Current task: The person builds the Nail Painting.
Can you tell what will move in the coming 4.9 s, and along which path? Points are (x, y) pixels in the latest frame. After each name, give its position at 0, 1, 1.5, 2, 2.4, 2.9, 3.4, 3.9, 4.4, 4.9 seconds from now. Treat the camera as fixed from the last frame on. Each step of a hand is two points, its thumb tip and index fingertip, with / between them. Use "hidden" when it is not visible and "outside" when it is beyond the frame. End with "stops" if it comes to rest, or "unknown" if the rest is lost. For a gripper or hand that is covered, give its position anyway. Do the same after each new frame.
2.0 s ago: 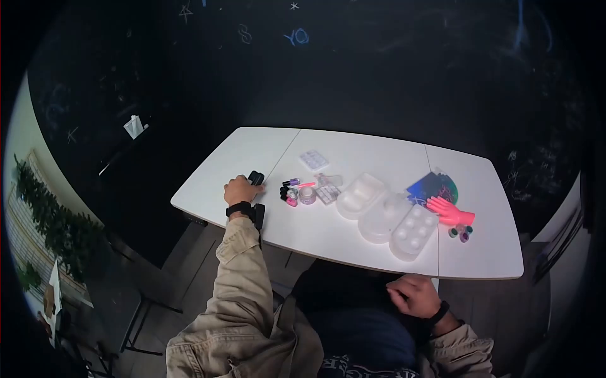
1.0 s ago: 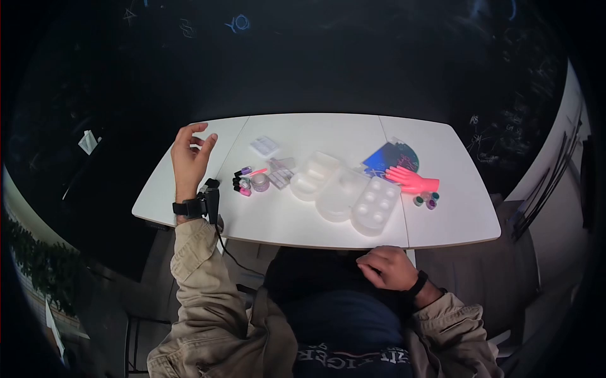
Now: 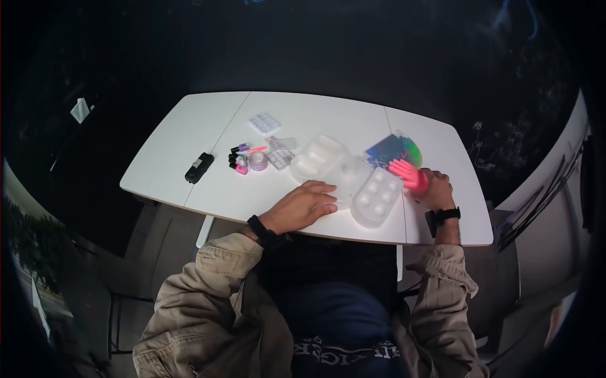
pink practice hand: (411, 177) (357, 193) (354, 183) (345, 180) (348, 187) (347, 186) (344, 185) (340, 186) (337, 183) (335, 183)
white compartment tray: (346, 181) (337, 202) (337, 202) (337, 202) (337, 202) (341, 201) (339, 199) (339, 200) (335, 199) (335, 197)
holographic semicircular backboard: (395, 151) (395, 151) (395, 151) (395, 151) (395, 151) (395, 151) (395, 151) (395, 151) (392, 157) (406, 159)
left hand: (333, 211)/(331, 201) (336, 192)/(336, 172) (339, 199)/(343, 170) (342, 195)/(338, 173) (346, 214)/(340, 181) (341, 218)/(338, 181) (338, 213)/(335, 180) (323, 205)/(335, 176) (316, 202)/(330, 176) (313, 197)/(329, 174)
right hand: (410, 196)/(420, 174) (374, 205)/(367, 191) (373, 190)/(384, 159) (395, 170)/(400, 163) (408, 165)/(412, 160) (436, 170)/(439, 164) (417, 202)/(419, 191) (409, 185)/(414, 177) (401, 175)/(401, 170) (418, 167)/(428, 165)

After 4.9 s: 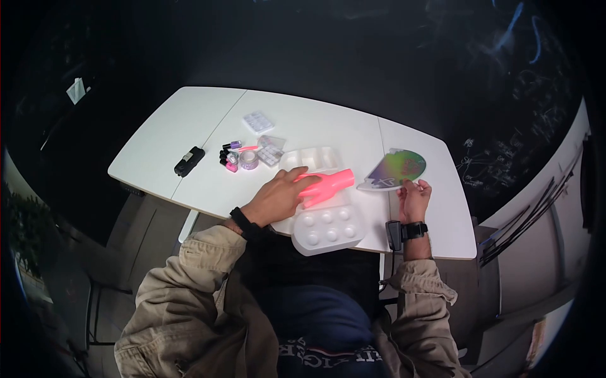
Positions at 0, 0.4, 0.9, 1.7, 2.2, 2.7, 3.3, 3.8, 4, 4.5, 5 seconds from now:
holographic semicircular backboard: (395, 170) (390, 168) (365, 178) (353, 166) (352, 166) (356, 158) (345, 153) stops
small purple glitter pot: (418, 214) (418, 214) (418, 214) (418, 214) (418, 214) (418, 214) (418, 214) (419, 211) (421, 207) (394, 199) (359, 189)
left hand: (301, 200)/(318, 178) (300, 204)/(309, 165) (295, 215)/(296, 161) (298, 214)/(298, 164) (298, 214)/(295, 166) (306, 221)/(300, 175) (310, 229)/(304, 184) (302, 221)/(303, 191) (298, 209)/(301, 190) (291, 204)/(296, 187) (293, 207)/(298, 189)
right hand: (406, 179)/(416, 177) (407, 181)/(416, 152) (386, 187)/(390, 154) (366, 196)/(373, 158) (365, 193)/(371, 157) (391, 182)/(406, 155) (417, 209)/(424, 207) (417, 214)/(419, 213) (419, 208)/(422, 203) (367, 195)/(366, 190) (374, 198)/(363, 190)

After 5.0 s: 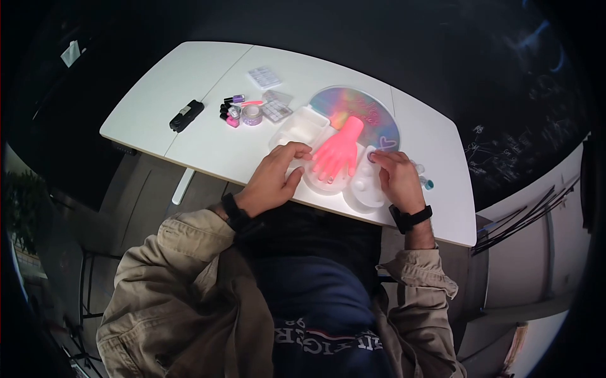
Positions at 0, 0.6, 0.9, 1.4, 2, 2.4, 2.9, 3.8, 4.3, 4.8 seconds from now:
small green glitter pot: (415, 183) (415, 183) (415, 183) (415, 183) (410, 177) (410, 175) (381, 171) (368, 169) stops
small teal glitter pot: (429, 184) (432, 184) (428, 185) (419, 181) (417, 178) (416, 175) (387, 169) (384, 169) (383, 178) (382, 180)
right hand: (386, 169)/(375, 158) (430, 188)/(431, 178) (429, 189)/(430, 182) (417, 185)/(419, 177) (414, 183)/(417, 173) (410, 177)/(413, 168) (382, 177)/(386, 163) (382, 179)/(386, 169) (383, 186)/(390, 182) (421, 171)/(420, 161)

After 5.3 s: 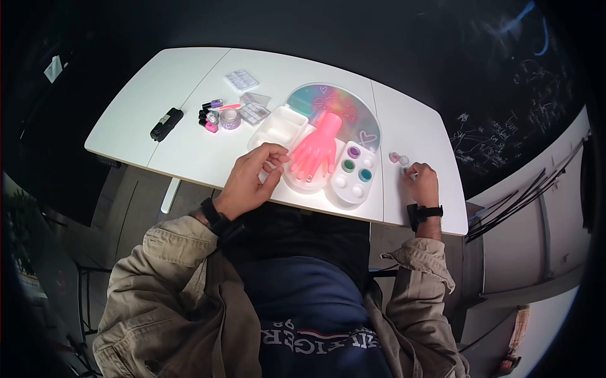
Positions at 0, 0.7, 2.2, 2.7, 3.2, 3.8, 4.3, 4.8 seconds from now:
small silver glitter pot: (410, 174) (367, 170) (339, 182) stops
small pink glitter pot: (394, 157) hidden (395, 158) (392, 155) (370, 161) (376, 161) stops
small white glitter pot: (404, 161) (404, 161) (404, 161) (404, 161) (404, 161) (404, 161) (405, 167) (400, 173)
right hand: (406, 177)/(410, 174) (370, 177)/(374, 165) (398, 169)/(396, 157) (391, 161)/(393, 157) (369, 165)/(372, 160) (399, 164)/(395, 153) (406, 171)/(403, 162) (396, 174)/(399, 167)

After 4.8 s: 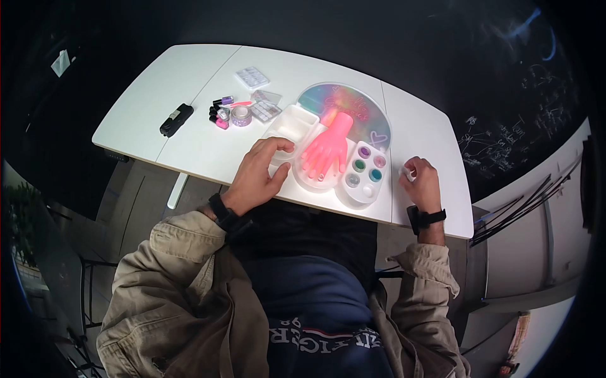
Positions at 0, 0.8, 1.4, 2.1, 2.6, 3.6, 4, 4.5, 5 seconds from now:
small white glitter pot: (409, 174) (373, 191) (386, 192) (400, 193) stops
round clear lilac jar: (241, 116) (241, 116) (241, 116) (241, 116) (242, 115) (308, 148) (307, 150) stops
left hand: (287, 165)/(290, 145) (287, 172)/(290, 151) (303, 190)/(309, 174) (254, 92)/(254, 77) (243, 124)/(249, 107) (305, 157)/(316, 136) (304, 163)/(313, 142) (305, 158)/(319, 156) (300, 153)/(316, 157)
right hand: (404, 175)/(407, 169) (371, 198)/(377, 193) (396, 198)/(399, 194) (380, 222)/(384, 218) stops

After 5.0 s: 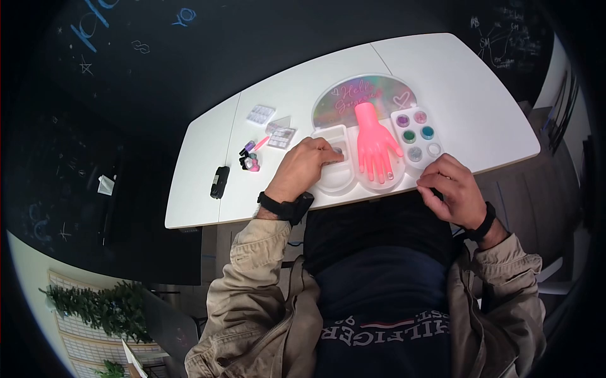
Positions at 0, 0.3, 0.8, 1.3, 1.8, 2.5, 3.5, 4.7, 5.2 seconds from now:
left hand: (324, 161)/(339, 156) (318, 162)/(339, 157) (258, 133)/(268, 125) (235, 134)/(239, 127) (275, 144)/(280, 134) (292, 133)/(297, 128) (293, 135)/(300, 129) (291, 144)/(284, 126) (291, 146)/(282, 133)

